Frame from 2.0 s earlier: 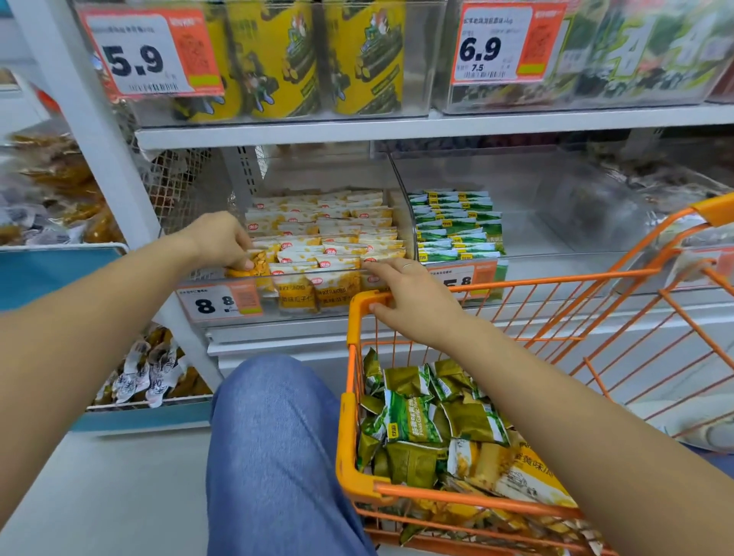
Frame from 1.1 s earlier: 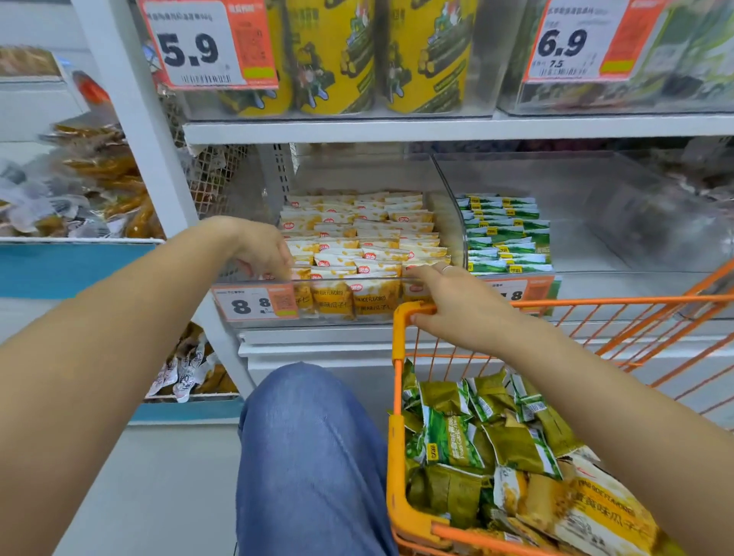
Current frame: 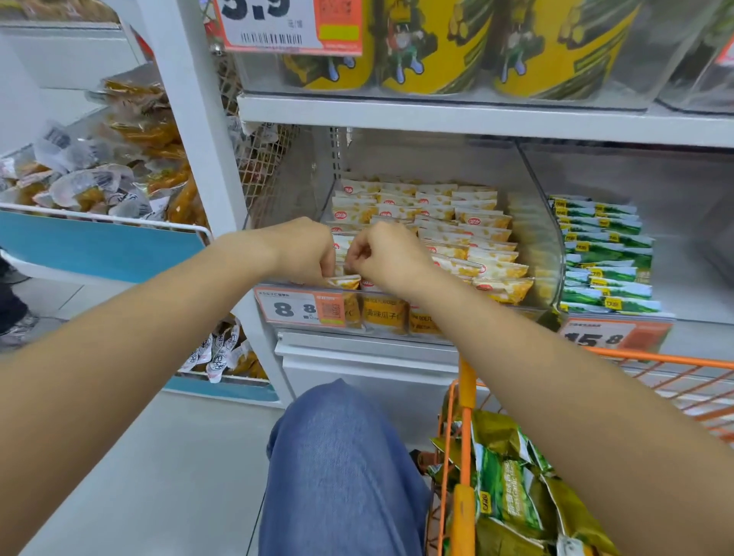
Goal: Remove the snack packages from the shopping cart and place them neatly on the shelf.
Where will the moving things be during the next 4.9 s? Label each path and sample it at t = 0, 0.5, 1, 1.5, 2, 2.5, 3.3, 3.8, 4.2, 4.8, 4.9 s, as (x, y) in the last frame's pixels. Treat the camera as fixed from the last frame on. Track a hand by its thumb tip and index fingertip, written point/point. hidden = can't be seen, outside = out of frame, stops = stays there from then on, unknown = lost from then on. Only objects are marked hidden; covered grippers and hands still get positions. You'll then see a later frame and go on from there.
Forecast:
green pea snack packet: hidden hidden hidden hidden (650, 470) (680, 373) (656, 278) (640, 251) stops
left hand: (326, 278)/(322, 289) (336, 218)/(316, 235) (360, 218)/(331, 243) (613, 431)/(585, 429) (588, 430)/(647, 424) (689, 387)/(669, 362) (621, 288)/(600, 292) (608, 285)/(603, 290) (606, 284)/(600, 291) (606, 285)/(596, 291) (609, 283)/(601, 286)
right hand: (355, 262)/(348, 270) (362, 239)/(364, 258) (421, 258)/(413, 258) (620, 422)/(619, 418) (640, 460)/(629, 428) outside/(703, 371) (653, 285)/(665, 261) (625, 277)/(644, 259) (628, 285)/(632, 262) (633, 281)/(655, 225) (648, 272)/(680, 215)

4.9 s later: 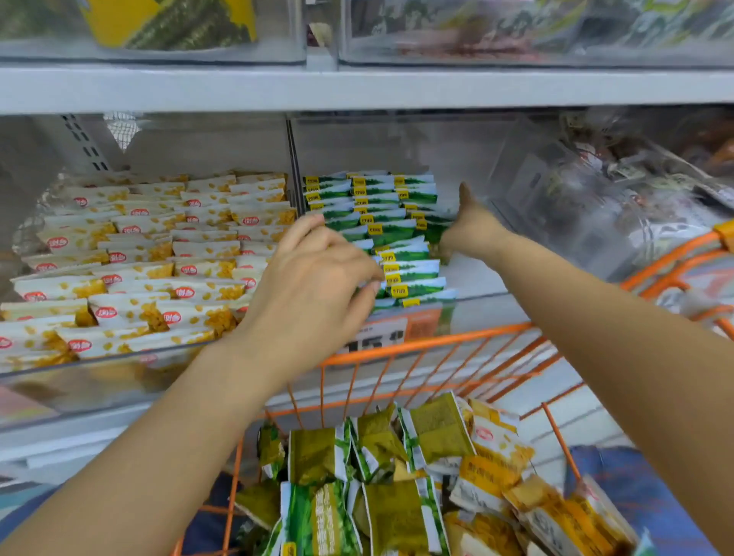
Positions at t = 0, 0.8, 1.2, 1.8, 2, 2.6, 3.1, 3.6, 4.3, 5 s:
green pea snack packet: (437, 429) (435, 422) (487, 383) (480, 241) (467, 240) (442, 242) (447, 248) stops
yellow and white snack packet: (491, 464) (491, 464) (491, 464) (491, 464) (491, 464) (491, 464) (492, 467) (488, 453) (253, 422) outside
left hand: (373, 278)/(376, 280) (436, 445)/(435, 412) (522, 417)/(511, 369) (418, 276)/(379, 179) (396, 265)/(366, 200) (379, 277)/(377, 231) (489, 471)/(489, 442) (488, 439)/(493, 439) (258, 504)/(249, 417) outside
right hand: (445, 242)/(464, 180) (496, 394)/(497, 373) (490, 386)/(494, 389) (487, 256)/(497, 253) (470, 250)/(501, 250) (434, 255)/(459, 250) (495, 367)/(517, 395) (505, 389)/(529, 397) (225, 447)/(281, 436) (251, 234)/(277, 163)

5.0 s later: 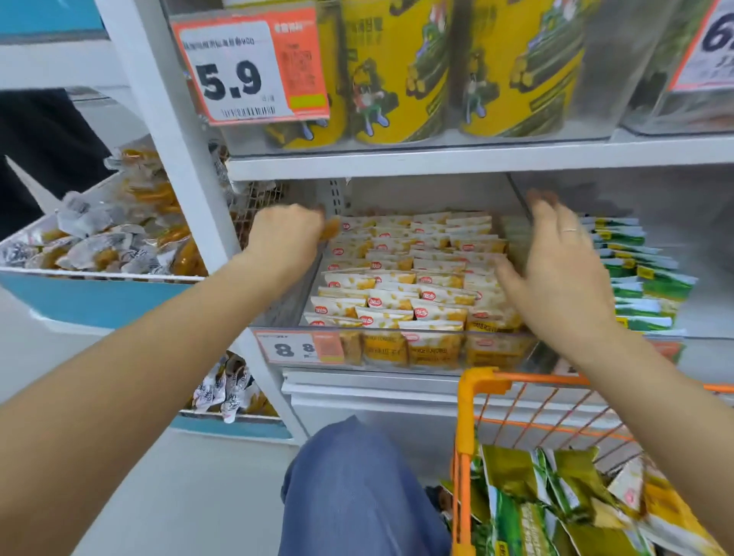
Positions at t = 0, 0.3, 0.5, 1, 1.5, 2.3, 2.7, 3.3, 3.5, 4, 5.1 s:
yellow and white snack packet: outside outside outside outside outside (596, 376) (396, 233) (325, 217) (323, 227) (319, 235) (319, 235)
green pea snack packet: (606, 552) (606, 552) (606, 552) (606, 552) (606, 552) (606, 552) (606, 552) (606, 552) (606, 552) (606, 552) (643, 460)
left hand: (298, 230)/(300, 224) (310, 217)/(305, 214) (324, 205)/(315, 210) (332, 213)/(346, 206) outside/(601, 543) (609, 422)/(578, 348) (355, 274)/(334, 256) (330, 267)/(317, 259) (334, 275)/(323, 267) (378, 282)/(389, 274) (642, 442)/(628, 424)
right hand: (501, 256)/(530, 205) (502, 260)/(518, 224) (504, 264)/(513, 233) (504, 270)/(510, 238) (662, 542)/(687, 527) (606, 375)/(603, 363) (400, 237)/(412, 234) (329, 210)/(333, 206) (324, 219)/(334, 219) (399, 248)/(396, 249) (659, 449)/(639, 455)

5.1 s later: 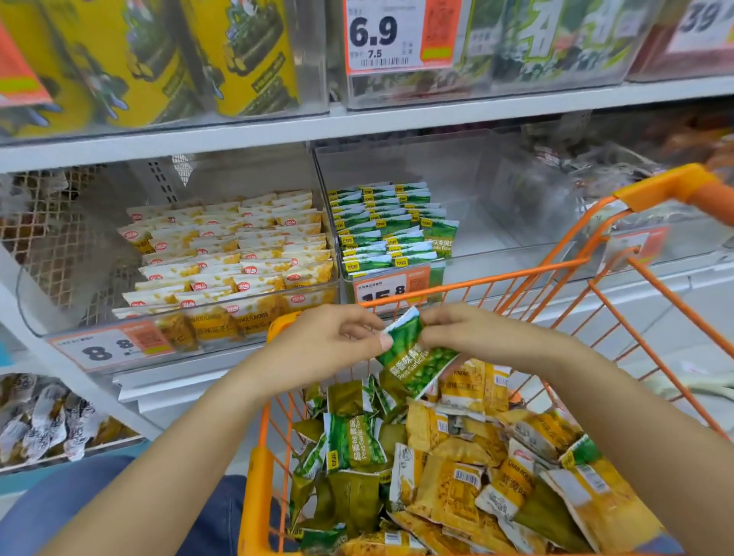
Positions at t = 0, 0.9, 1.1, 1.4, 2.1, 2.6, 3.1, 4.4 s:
green pea snack packet: (413, 354) (446, 229) (440, 242) (446, 245) (443, 238) stops
yellow and white snack packet: (542, 433) (542, 433) (542, 433) (542, 433) (542, 433) (542, 433) (564, 438) (286, 270)
left hand: (390, 337)/(391, 329) (450, 215)/(438, 203) (439, 232)/(433, 222) (447, 251)/(439, 213) (445, 212)/(432, 213) (438, 383)/(428, 382) (428, 378)/(420, 378) (269, 272)/(286, 270)
right hand: (411, 340)/(404, 350) (488, 247)/(481, 259) (488, 247)/(481, 260) (488, 245)/(482, 259) (480, 234)/(473, 237) (542, 449)/(533, 413) (533, 446)/(534, 423) (297, 249)/(300, 259)

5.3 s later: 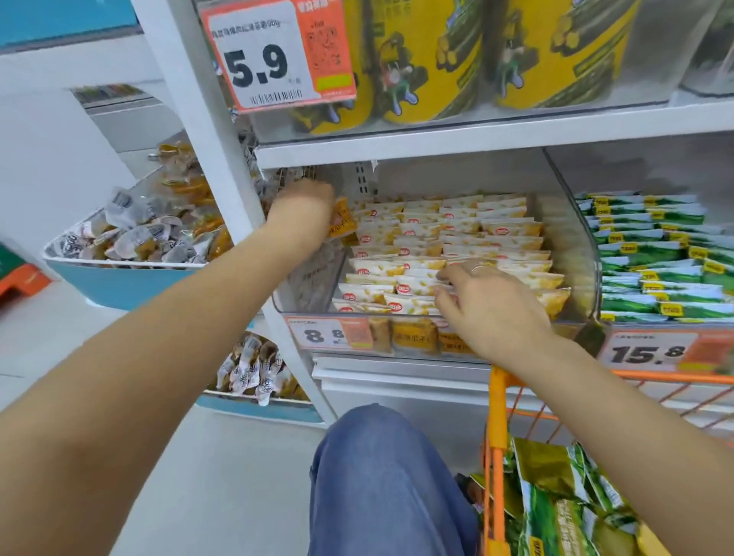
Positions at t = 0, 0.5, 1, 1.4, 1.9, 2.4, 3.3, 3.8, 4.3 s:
yellow and white snack packet: (338, 219) (345, 233) stops
green pea snack packet: (559, 527) (559, 527) (559, 527) (559, 527) (574, 546) outside outside stops
left hand: (323, 210)/(314, 209) (345, 231)/(341, 217) (374, 206)/(381, 206) (625, 503)/(622, 488) outside/(569, 512) outside outside/(722, 267) outside (666, 487)/(642, 476)
right hand: (437, 280)/(439, 264) (438, 287)/(444, 290) (465, 280)/(451, 281) (622, 528)/(631, 498) (676, 541)/(646, 469) outside outside outside (733, 502)/outside

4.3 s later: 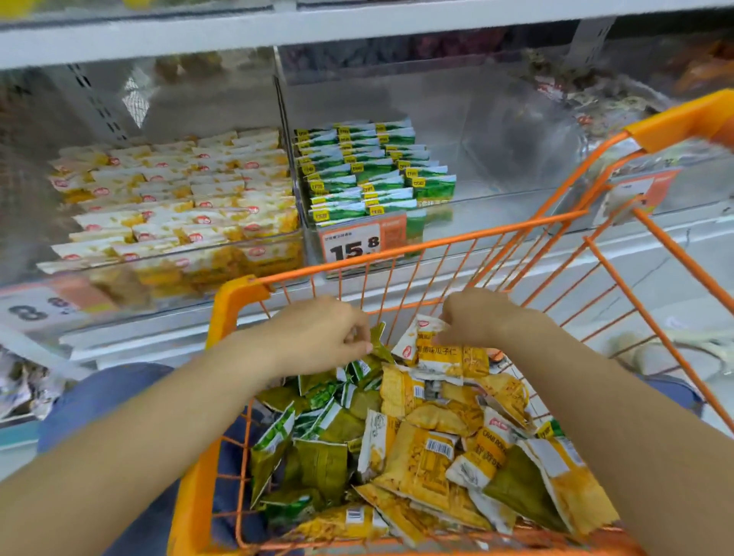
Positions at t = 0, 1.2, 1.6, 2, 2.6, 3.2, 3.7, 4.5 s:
yellow and white snack packet: (439, 349) (197, 245) (35, 182) (82, 194) (77, 199) (58, 193) stops
yellow and white snack packet: (377, 444) (377, 444) (377, 444) (377, 444) (377, 444) (377, 444) (377, 422) (203, 228)
left hand: (374, 343)/(367, 342) (210, 250)/(196, 226) outside (54, 186)/(57, 183) (61, 192)/(69, 179) (345, 367)/(334, 363) (355, 353)/(341, 359) (195, 216)/(211, 223)
right hand: (430, 339)/(461, 327) (179, 203)/(185, 199) (146, 222)/(174, 227) (147, 221)/(173, 229) (153, 219)/(164, 222) (370, 363)/(382, 361) (373, 405)/(378, 400) (246, 251)/(268, 254)

